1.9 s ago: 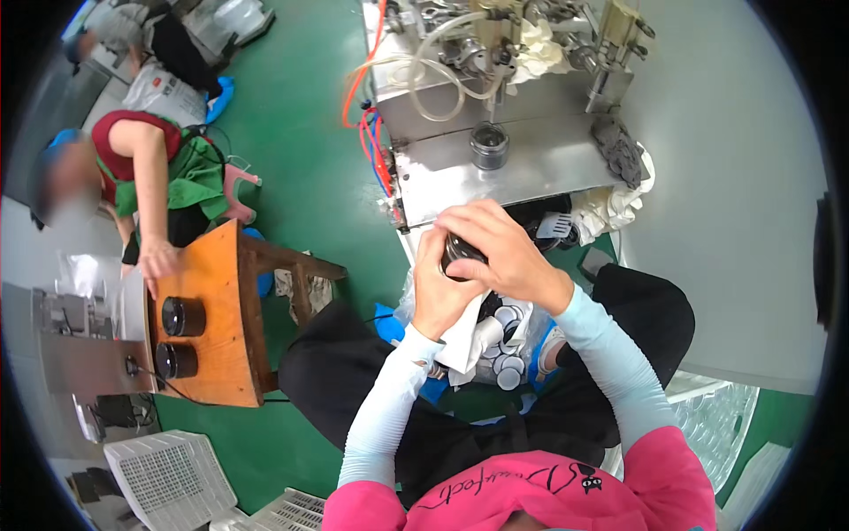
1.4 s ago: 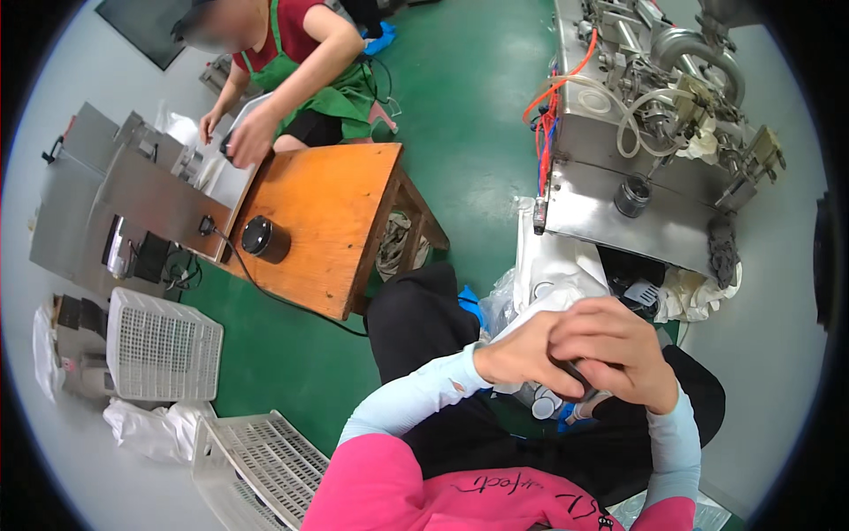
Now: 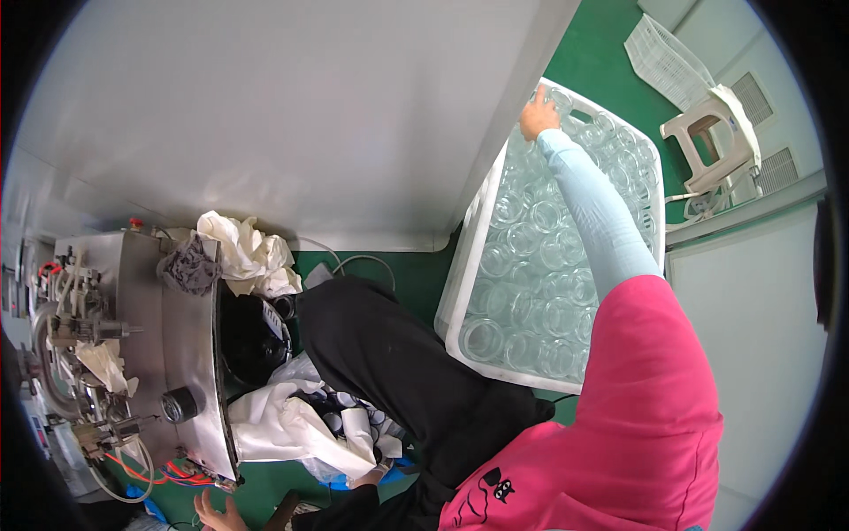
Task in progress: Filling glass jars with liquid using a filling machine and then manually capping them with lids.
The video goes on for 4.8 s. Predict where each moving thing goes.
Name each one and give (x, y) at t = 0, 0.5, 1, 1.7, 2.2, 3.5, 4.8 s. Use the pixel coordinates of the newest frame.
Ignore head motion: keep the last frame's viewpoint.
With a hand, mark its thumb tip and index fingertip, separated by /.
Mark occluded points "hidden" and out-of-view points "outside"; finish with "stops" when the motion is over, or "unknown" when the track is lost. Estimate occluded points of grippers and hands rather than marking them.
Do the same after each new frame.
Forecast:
glass jar of dark liquid: (179, 405) (179, 405) (179, 405) (179, 405) (179, 405) (189, 386) (229, 420)
glass jar: hidden hidden hidden hidden hidden (187, 350) (183, 399)
left hand: (225, 495)/(205, 491) (234, 506)/(218, 499) (248, 495)/(234, 484) (263, 488)/(252, 479) (260, 454)/(251, 446) (198, 388)/(173, 397) (234, 476)/(235, 469)
right hand: (524, 117)/(517, 95) (535, 115)/(518, 88) (556, 136)/(534, 97) (552, 145)/(539, 134) (608, 198)/(578, 172) (199, 354)/(178, 346) (339, 393)/(339, 384)

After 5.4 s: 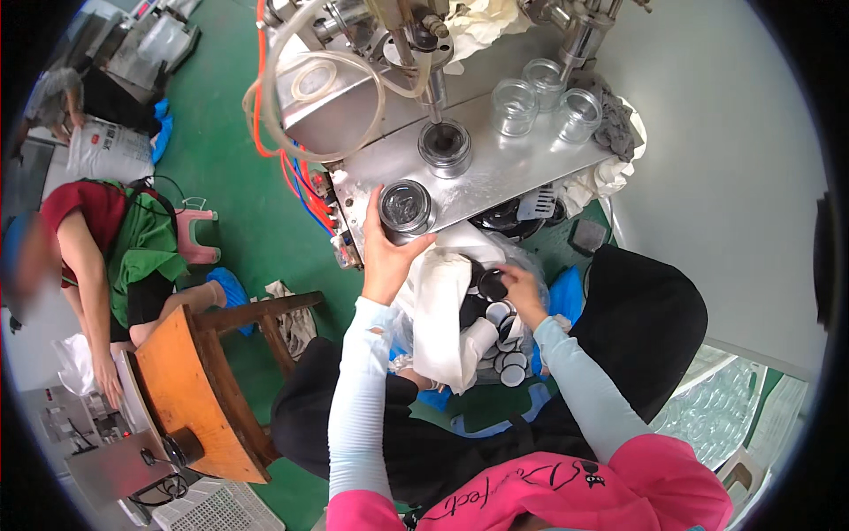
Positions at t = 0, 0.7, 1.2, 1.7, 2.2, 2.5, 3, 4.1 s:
glass jar of dark liquid: (405, 211) (441, 310) (449, 392) (169, 366) (167, 408) stops
glass jar: (446, 149) (446, 149) (446, 149) (446, 149) (446, 149) (436, 146) (422, 200) (422, 200)
glass jar: (515, 108) (515, 108) (515, 108) (515, 108) (515, 109) (501, 136) (440, 145) (443, 146)
black jar lid: (494, 284) (439, 329) (450, 410) (163, 369) (156, 411) stops
left hand: (431, 238)/(382, 189) (469, 333)/(428, 273) (478, 424)/(454, 365) (198, 362)/(159, 345) (224, 324)/(179, 295) (455, 174)/(402, 129) (434, 217)/(382, 178) (369, 230)/(335, 190)
right hand: (500, 277)/(498, 266) (432, 333)/(408, 294) (438, 428)/(413, 418) (466, 326)/(440, 280) (522, 127)/(524, 97) (513, 145)/(511, 139) (456, 161)/(450, 152) (481, 287)/(478, 274)

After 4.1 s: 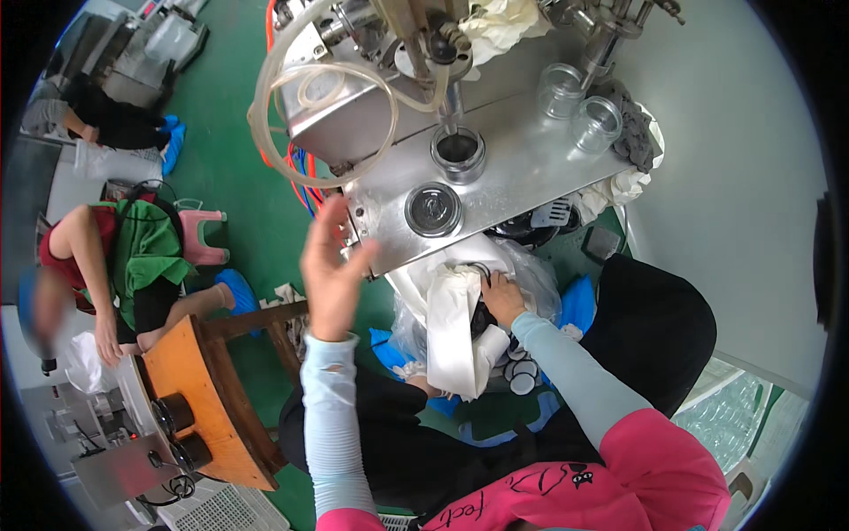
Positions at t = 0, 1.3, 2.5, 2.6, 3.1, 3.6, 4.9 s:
glass jar: (432, 210) (447, 459) (173, 420) stops
glass jar: (458, 154) (458, 154) (458, 154) (458, 154) (431, 203) (422, 194) (420, 202)
glass jar: (560, 90) (560, 90) (549, 88) (524, 106) (453, 153) stops
black jar lid: (483, 277) (467, 349) (162, 425) stops
left hand: (376, 243)/(340, 199) (478, 458)/(469, 392) (389, 254)/(343, 201) (450, 199)/(393, 149) (458, 224)/(404, 181) (328, 248)/(333, 244) (455, 223)/(405, 184)
right hand: (490, 293)/(488, 279) (455, 468)/(426, 461) (529, 118)/(535, 100) (526, 127)/(530, 111) (471, 165)/(465, 154) (507, 261)/(509, 266) (513, 265)/(506, 254)

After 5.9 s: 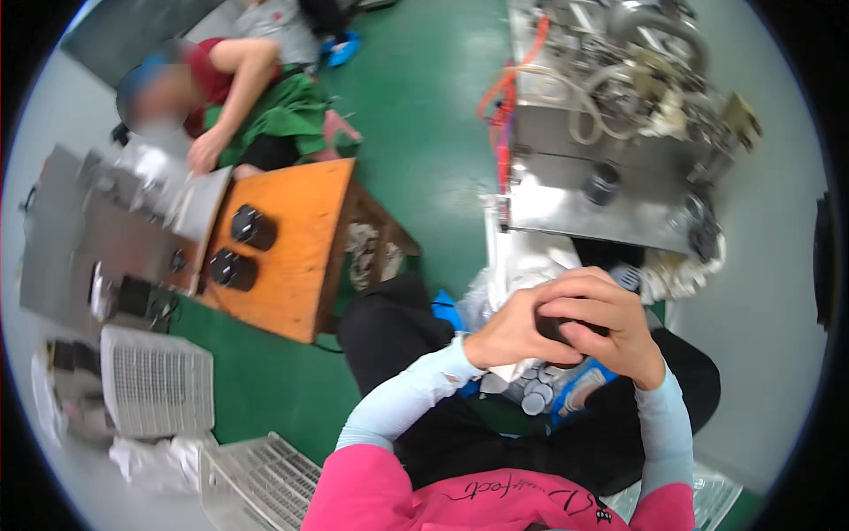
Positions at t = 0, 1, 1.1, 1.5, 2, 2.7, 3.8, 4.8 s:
glass jar: (560, 325) (270, 221) stops
glass jar: (601, 183) (601, 183) (601, 183) (595, 182) (574, 200) (574, 200) (567, 263) (527, 458)
glass jar: (687, 216) (687, 213) (674, 209) (624, 192) (598, 183) stops
black jar lid: (568, 316) (259, 215) stops
black jar lid: hidden hidden hidden hidden hidden (550, 344) (578, 253) (525, 460)
left hand: (572, 361)/(581, 300) (396, 198)/(404, 151) (488, 204)/(488, 157) (595, 209)/(574, 172) (492, 185)/(473, 160) (465, 197)/(466, 200) (576, 293)/(569, 248) (521, 495)/(577, 442)
right hand: (560, 341)/(550, 314) (667, 219)/(680, 206) (663, 216)/(670, 208) (628, 203)/(625, 203) (612, 199)/(612, 188) (546, 356)/(544, 352) (567, 267)/(563, 241) (542, 504)/(521, 504)

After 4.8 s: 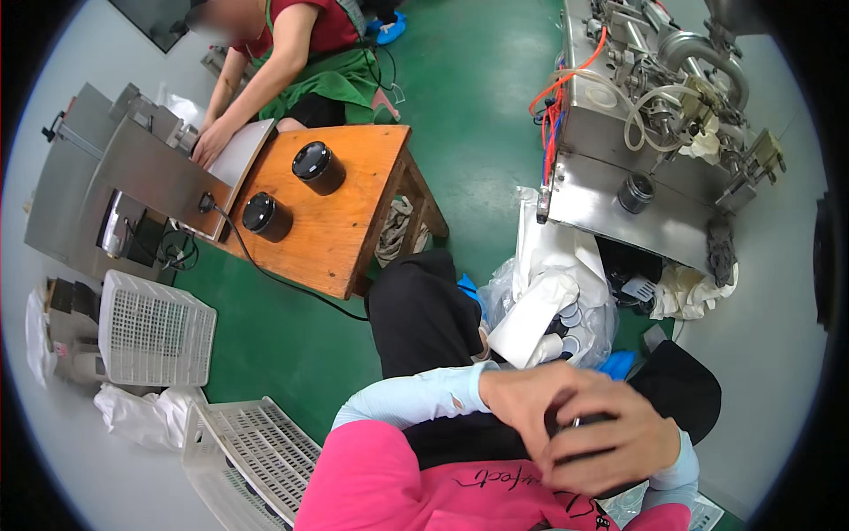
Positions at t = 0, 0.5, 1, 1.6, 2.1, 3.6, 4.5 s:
glass jar: (578, 431) (361, 237) hidden hidden hidden (306, 208) (306, 208)
glass jar: (635, 194) (635, 194) (635, 194) (635, 194) (635, 194) (635, 194) (600, 208)
glass jar: hidden hidden hidden hidden hidden (672, 247) (636, 200)
black jar lid: (586, 427) (349, 224) hidden hidden hidden (294, 201) (294, 201)
left hand: (551, 477)/(608, 429) (401, 271)/(380, 215) (425, 176)/(409, 151) (565, 210)/(562, 160) (559, 246)/(566, 209) (552, 246)/(554, 219) (604, 228)/(592, 176)
right hand: (572, 487)/(556, 484) (576, 399)/(602, 337) (688, 502)/(696, 493) outside outside (684, 235)/(685, 212) (645, 220)/(641, 214)

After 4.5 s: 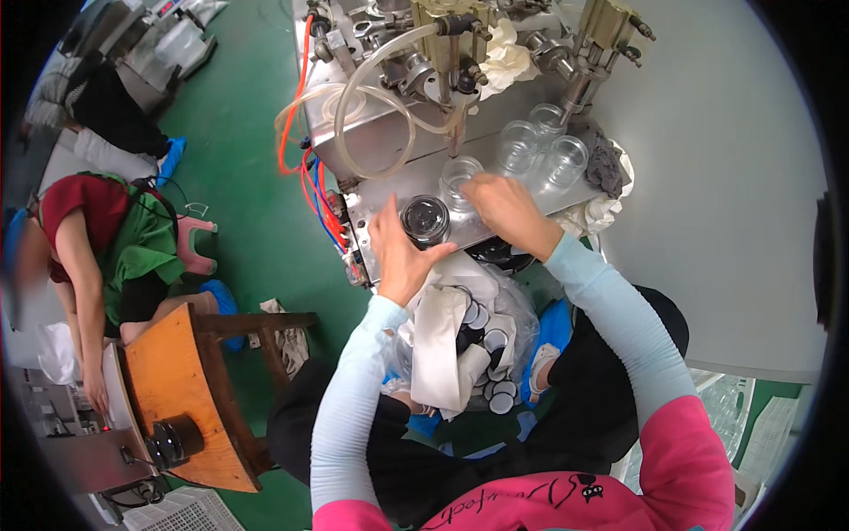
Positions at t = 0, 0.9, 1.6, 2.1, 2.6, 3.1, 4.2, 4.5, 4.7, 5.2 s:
glass jar: (424, 220) (419, 222) (417, 222) (456, 298) (463, 393) (475, 465) (157, 382) stops
glass jar: (460, 183) (454, 175) (454, 175) (454, 175) (454, 175) (454, 175) (454, 175) (454, 175) (450, 176) (424, 218)
glass jar: (516, 147) (516, 147) (516, 147) (516, 147) (516, 147) (516, 147) (516, 147) (518, 149) (504, 171) (457, 176)
black jar lid: hidden hidden (500, 274) (501, 269) (472, 420) (476, 475) (145, 381) (143, 390) stops
left hand: (441, 242)/(393, 198) (322, 250)/(326, 246) (446, 246)/(405, 202) (482, 331)/(441, 274) (487, 425)/(480, 348) (487, 514)/(515, 455) (150, 374)/(112, 356) (355, 259)/(316, 212) (462, 198)/(415, 156) (417, 236)/(375, 199)
right hand: (481, 201)/(474, 197) (481, 319)/(484, 310) (503, 271)/(493, 257) (508, 252)/(485, 221) (488, 447)/(471, 447) (490, 507)/(470, 515) (524, 211)/(524, 173) (514, 166)/(514, 151) (511, 179)/(508, 177) (465, 192)/(460, 183)

